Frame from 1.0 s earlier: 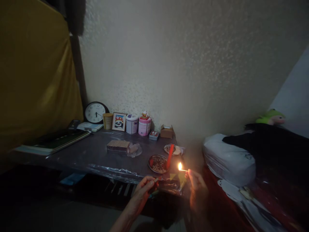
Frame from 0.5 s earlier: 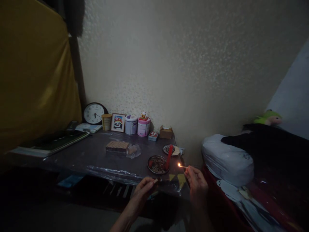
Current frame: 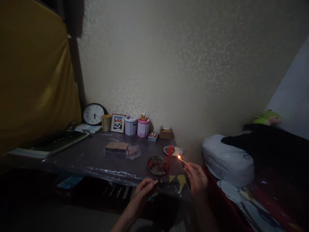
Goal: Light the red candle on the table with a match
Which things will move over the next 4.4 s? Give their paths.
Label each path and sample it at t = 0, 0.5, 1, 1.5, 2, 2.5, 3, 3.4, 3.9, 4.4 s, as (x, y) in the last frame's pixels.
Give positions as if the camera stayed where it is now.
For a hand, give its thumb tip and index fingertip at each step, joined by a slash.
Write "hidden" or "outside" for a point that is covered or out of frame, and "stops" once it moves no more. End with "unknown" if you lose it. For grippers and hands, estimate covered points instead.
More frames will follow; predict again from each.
wooden matchstick: (183, 160) (183, 156) (182, 148) (179, 148) (176, 147) (176, 146) (176, 146) (177, 146) (184, 146) (201, 159)
left hand: (153, 184)/(154, 184) (152, 184)/(154, 185) (155, 184)/(156, 186) stops
right hand: (188, 165)/(189, 165) (188, 160)/(189, 160) (186, 152)/(187, 152) (182, 149)/(183, 150) (180, 148)/(180, 150) (180, 148)/(180, 149) (179, 148)/(179, 149) (181, 148)/(180, 149) (188, 149)/(189, 150) (212, 158)/(211, 162)

